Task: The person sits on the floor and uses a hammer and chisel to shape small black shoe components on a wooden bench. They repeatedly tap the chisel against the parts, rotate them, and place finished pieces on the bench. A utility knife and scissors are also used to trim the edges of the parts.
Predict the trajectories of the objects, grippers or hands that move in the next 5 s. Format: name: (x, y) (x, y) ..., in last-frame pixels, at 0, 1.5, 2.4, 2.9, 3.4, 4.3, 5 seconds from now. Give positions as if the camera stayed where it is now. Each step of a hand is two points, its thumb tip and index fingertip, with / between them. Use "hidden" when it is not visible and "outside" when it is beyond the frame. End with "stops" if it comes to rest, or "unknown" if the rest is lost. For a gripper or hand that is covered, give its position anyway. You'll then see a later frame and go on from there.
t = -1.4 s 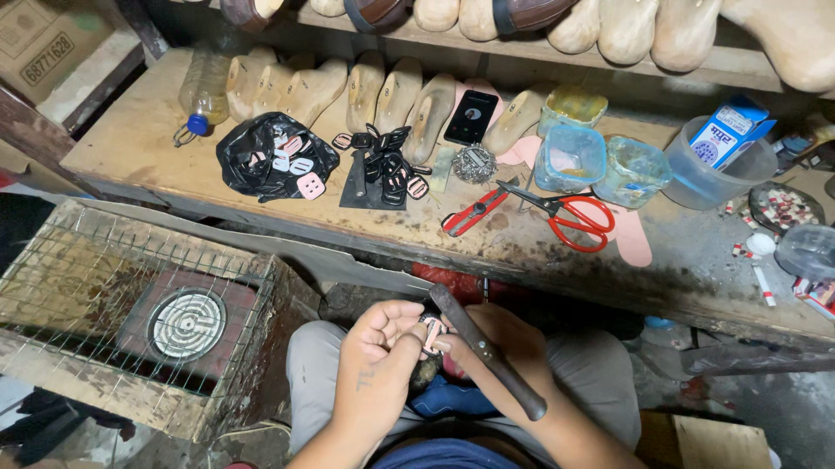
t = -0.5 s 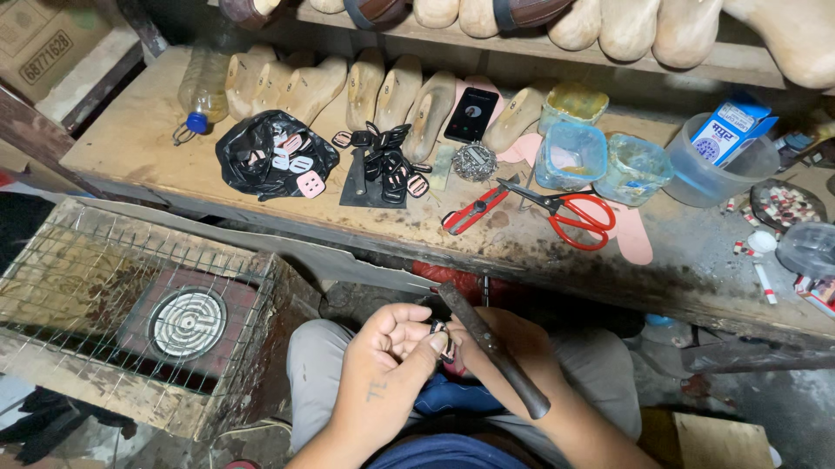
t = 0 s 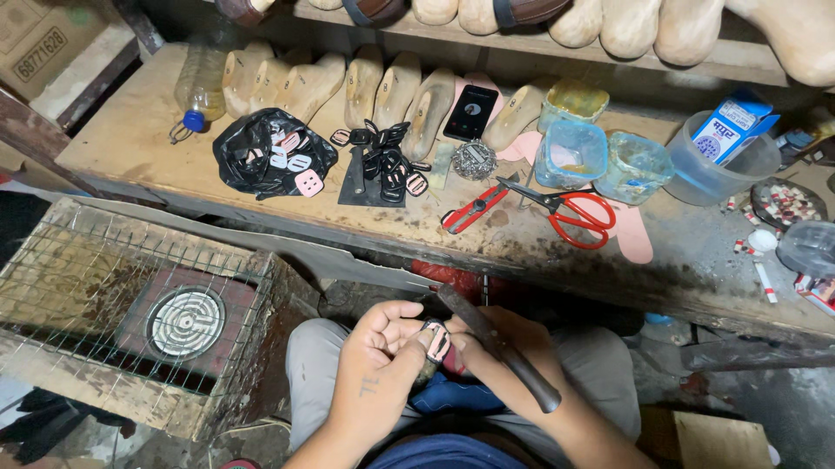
hammer with wooden handle: (497, 347) (514, 336) (506, 332) (564, 262) (579, 270) stops
black leather-covered buckle: (436, 341) (436, 319) (442, 330) (410, 302) (364, 183) (362, 159) hidden
left hand: (425, 337)/(423, 310) (421, 332)/(426, 318) (428, 325)/(438, 329) (404, 297)/(408, 295) (358, 179)/(353, 172) (379, 157)/(373, 144) (393, 184)/(392, 158)
right hand: (463, 340)/(458, 326) (470, 335)/(482, 297) (463, 332)/(466, 324) (565, 256)/(563, 247) (567, 248)/(567, 231) (557, 263)/(564, 259) (559, 264)/(565, 258)

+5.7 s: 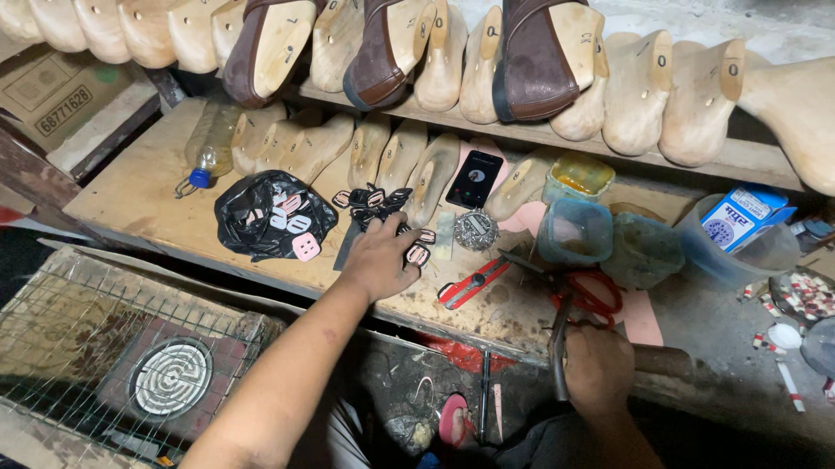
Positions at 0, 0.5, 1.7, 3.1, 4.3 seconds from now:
left hand: (411, 265)/(417, 232) (398, 226)/(399, 225) (392, 217)/(394, 210) (393, 212)/(407, 187) (381, 226)/(391, 206)

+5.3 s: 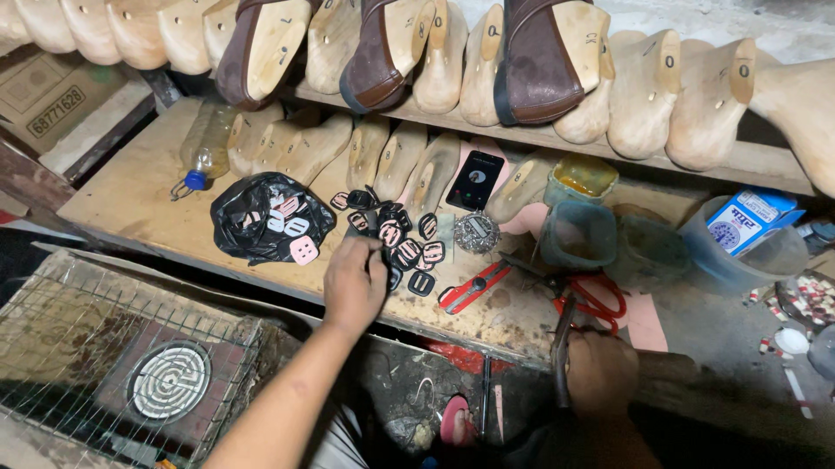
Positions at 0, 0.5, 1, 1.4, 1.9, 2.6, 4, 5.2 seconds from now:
hammer with wooden handle: (591, 358) (591, 363) (594, 365) (594, 362) (593, 361) (592, 359) (692, 391) (692, 391)
red utility knife: (475, 285) (475, 285) (475, 285) (475, 285) (475, 285) (475, 285) (475, 285) (529, 327)
black and pink buckle: hidden hidden hidden hidden hidden (294, 210) (424, 378) (454, 328)
left hand: (375, 255)/(378, 248) (355, 282)/(358, 267) (297, 233)/(308, 220) (307, 219)/(301, 193) (314, 210)/(303, 190) (284, 204)/(290, 195) (417, 383)/(427, 361) (451, 333)/(452, 299)
right hand: (570, 352)/(574, 339) (577, 339)/(579, 325) (576, 340)/(578, 333) (577, 338)/(580, 331) (581, 348)/(583, 338) (570, 334)/(573, 319) (529, 327)/(526, 308) (502, 322)/(515, 305)

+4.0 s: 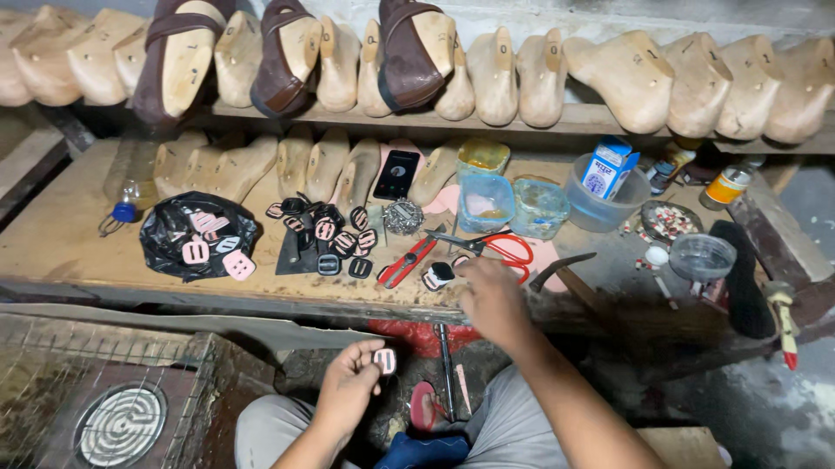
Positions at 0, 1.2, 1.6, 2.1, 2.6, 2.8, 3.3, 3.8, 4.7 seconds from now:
red utility knife: (408, 261) (463, 286) (476, 287) (466, 296) (462, 295) (458, 298) (456, 297) (455, 296) (447, 312)
black and pink buckle: (385, 361) (404, 310) (413, 289) stops
left hand: (379, 366)/(385, 346) (403, 314)/(398, 285) (409, 291)/(409, 276) (409, 304)/(408, 291) (411, 305)/(409, 292) (409, 303)/(409, 293) (411, 303)/(411, 294) (411, 304)/(407, 295) (411, 301)/(410, 286)
right hand: (465, 289)/(459, 272) (441, 288)/(449, 271) (450, 288)/(456, 275) (439, 291)/(440, 280) (434, 289)/(437, 277) (430, 291)/(431, 280) (432, 295)/(431, 286) (426, 291)/(428, 280) (426, 307)/(422, 290)

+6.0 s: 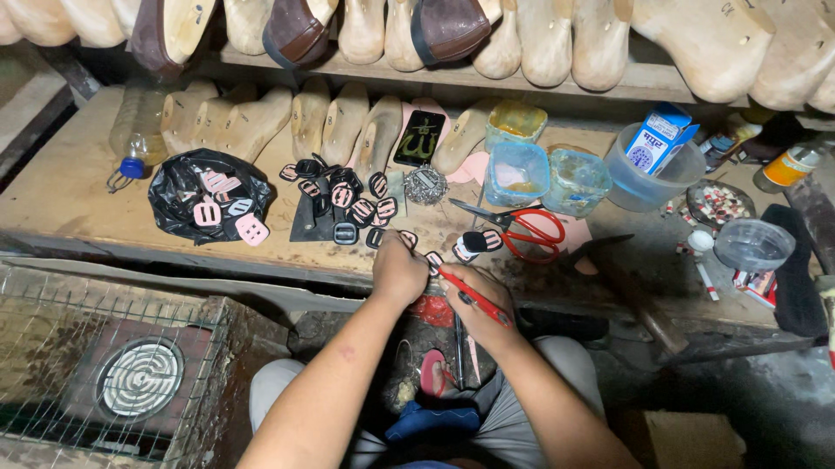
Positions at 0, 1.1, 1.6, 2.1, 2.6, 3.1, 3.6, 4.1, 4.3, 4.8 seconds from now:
red utility knife: (475, 296) (535, 274) (547, 265) (547, 273) (481, 253) (326, 207) (500, 218) (491, 269) (497, 268) (476, 270)
black and pink buckle: (433, 262) (436, 257) (422, 250) (407, 242) stops
black and pink buckle: (408, 238) (408, 238) (408, 238) (403, 248) (370, 324) (356, 338) (353, 304) (412, 269) (414, 267) (421, 266)
pale pink slotted buckle blank: hidden (464, 249) (474, 243) (465, 265) (388, 258) (310, 251) (239, 198) stops
left hand: (414, 251)/(404, 244) (423, 252)/(421, 252) (467, 256)/(476, 241) (396, 247)/(398, 237) (372, 324)/(371, 306) (360, 336)/(356, 320) (364, 303)/(356, 285) (417, 283)/(405, 259) (418, 279)/(407, 258) (422, 279)/(417, 267)
right hand: (450, 286)/(446, 266) (506, 263)/(509, 245) (521, 248)/(519, 234) (502, 271)/(499, 260) (486, 263)/(488, 250) (318, 236)/(325, 241) (444, 235)/(443, 228) (462, 268)/(457, 255) (467, 259)/(462, 243) (444, 264)/(442, 250)

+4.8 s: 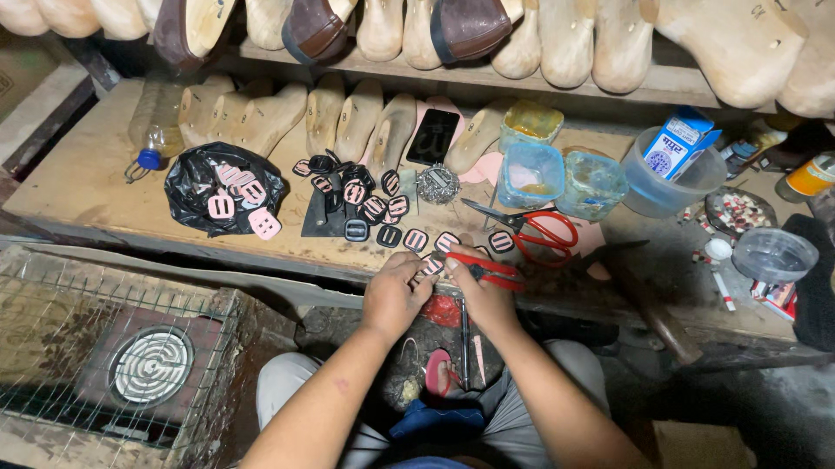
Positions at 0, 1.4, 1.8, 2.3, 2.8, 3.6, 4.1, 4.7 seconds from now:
red utility knife: (485, 271) (490, 279) (493, 285) (479, 282) (462, 305) (483, 281) (476, 286) (483, 289)
left hand: (431, 278)/(426, 266) (430, 279)/(427, 262) (432, 279)/(424, 268) (434, 280)/(429, 272) (434, 280)/(430, 271) (430, 259)/(413, 252) stops
right hand: (454, 265)/(451, 250) (458, 274)/(452, 264) (461, 275)/(461, 260) (453, 275)/(451, 260) (442, 286)/(439, 266) (455, 272)/(454, 259) stops

